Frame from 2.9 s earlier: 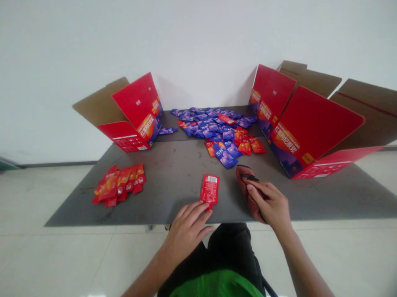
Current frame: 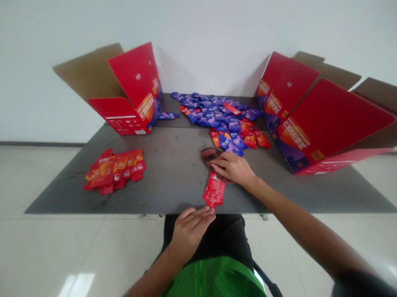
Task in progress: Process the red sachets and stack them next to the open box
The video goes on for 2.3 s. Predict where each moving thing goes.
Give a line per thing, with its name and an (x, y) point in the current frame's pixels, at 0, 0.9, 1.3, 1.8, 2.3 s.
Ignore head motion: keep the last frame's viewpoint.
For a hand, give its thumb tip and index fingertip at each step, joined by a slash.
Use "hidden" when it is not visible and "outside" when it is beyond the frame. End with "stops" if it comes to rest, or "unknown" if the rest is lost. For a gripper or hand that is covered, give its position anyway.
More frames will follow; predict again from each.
brown cloth with black trim: (212, 158) (200, 189) (210, 165) (215, 155) (210, 157)
red sachet: (215, 190) (219, 177) (212, 194) (213, 190) (213, 189)
right hand: (214, 167)/(212, 164) (207, 200)/(201, 194) (214, 177)/(209, 171) (217, 166)/(213, 161) (215, 165)/(211, 162)

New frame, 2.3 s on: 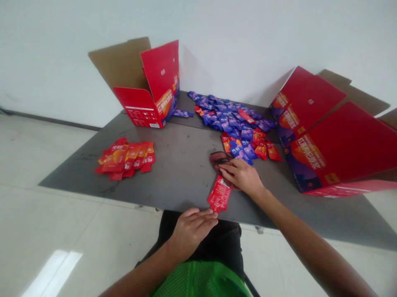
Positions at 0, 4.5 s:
brown cloth with black trim: (220, 162) (258, 189)
red sachet: (220, 194) (116, 159)
left hand: (213, 224)/(222, 223) (143, 172)/(140, 166)
right hand: (224, 170)/(221, 167) (261, 193)/(260, 185)

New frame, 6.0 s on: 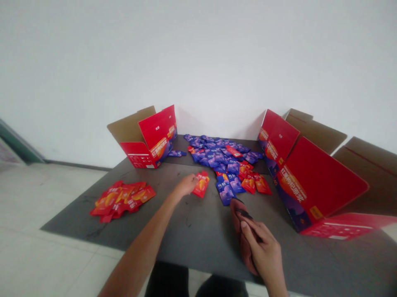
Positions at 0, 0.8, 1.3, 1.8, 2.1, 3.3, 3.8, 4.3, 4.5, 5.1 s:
brown cloth with black trim: (242, 227) (240, 225) (239, 226) (183, 230) (198, 199) (195, 191) (196, 192) (197, 192) (175, 227) (172, 235)
red sachet: (201, 184) (189, 240) (186, 239) (193, 219) (185, 237) (185, 238) (184, 238) (185, 238) (193, 216) (191, 220)
left hand: (202, 180)/(199, 181) (188, 245)/(188, 227) (179, 272)/(189, 262) (176, 276)/(187, 266) (176, 277)/(188, 265) (177, 275)/(186, 263) (177, 274)/(186, 262) (177, 272)/(186, 263) (176, 271)/(186, 265) (177, 271)/(186, 267)
right hand: (244, 226)/(240, 217) (242, 225)/(242, 217) (240, 225)/(239, 217) (186, 251)/(181, 241) (196, 210)/(195, 206) (195, 202)/(193, 197) (195, 202)/(195, 198) (196, 202)/(196, 199) (177, 245)/(173, 238) (175, 254)/(172, 247)

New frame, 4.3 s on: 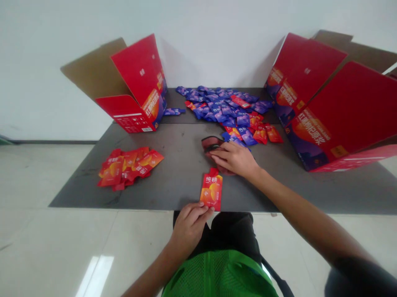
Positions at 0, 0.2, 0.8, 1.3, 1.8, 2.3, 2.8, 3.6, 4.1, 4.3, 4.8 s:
brown cloth with black trim: (213, 148) (198, 183) (196, 190) (202, 173) (209, 151) (209, 152) (200, 174) (254, 176) (256, 174) (255, 174) (249, 176)
red sachet: (212, 191) (215, 171) (214, 175) (210, 199) (212, 192) (211, 190) (210, 199) (215, 188) (217, 179) (214, 183) (216, 183)
left hand: (207, 216)/(214, 209) (206, 215)/(214, 210) (206, 215)/(214, 211) (206, 214)/(215, 210) (207, 215)/(215, 209) (207, 215)/(215, 208) (208, 215)/(215, 208) (219, 178)/(211, 166) (218, 188)/(224, 190) (217, 210)/(221, 197) (213, 218)/(218, 207)
right hand: (214, 158)/(212, 155) (205, 198)/(198, 192) (204, 205)/(199, 199) (208, 188)/(203, 183) (210, 163)/(207, 158) (210, 159)/(209, 157) (204, 187)/(200, 183) (256, 179)/(254, 170) (258, 177)/(256, 169) (258, 177)/(255, 169) (252, 176)/(247, 168)

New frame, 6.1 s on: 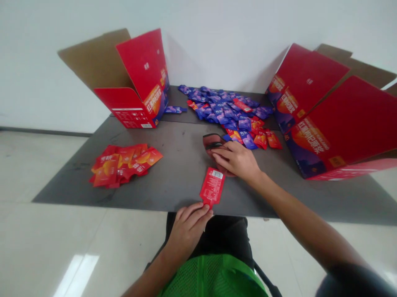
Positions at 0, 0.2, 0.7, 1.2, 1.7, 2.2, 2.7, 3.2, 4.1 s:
brown cloth with black trim: (215, 147) (196, 189) (200, 177) (208, 158) (216, 147) (207, 159) (211, 160) (212, 151) (234, 151)
red sachet: (213, 186) (216, 175) (205, 201) (211, 192) (213, 187) (212, 188) (210, 189) (211, 187) (212, 187)
right hand: (214, 159)/(211, 155) (202, 202)/(196, 197) (206, 192)/(200, 187) (212, 173)/(206, 166) (216, 155)/(213, 152) (210, 167)/(207, 164) (213, 172)/(210, 165) (213, 159)/(212, 157) (236, 158)/(233, 150)

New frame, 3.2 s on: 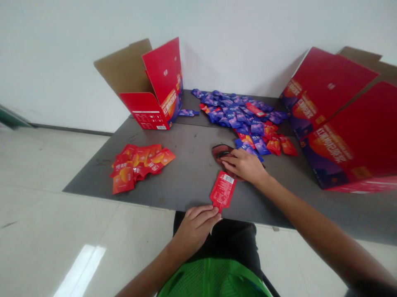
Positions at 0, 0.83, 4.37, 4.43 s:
brown cloth with black trim: (223, 155) (246, 156) (264, 181) (264, 181)
red sachet: (223, 191) (223, 190) (128, 157) (133, 158)
left hand: (214, 223)/(222, 217) (223, 222)/(226, 210) (144, 172)/(136, 155) (149, 172)/(144, 156)
right hand: (225, 163)/(223, 161) (248, 163)/(245, 155) (267, 186)/(263, 177) (267, 185)/(263, 177)

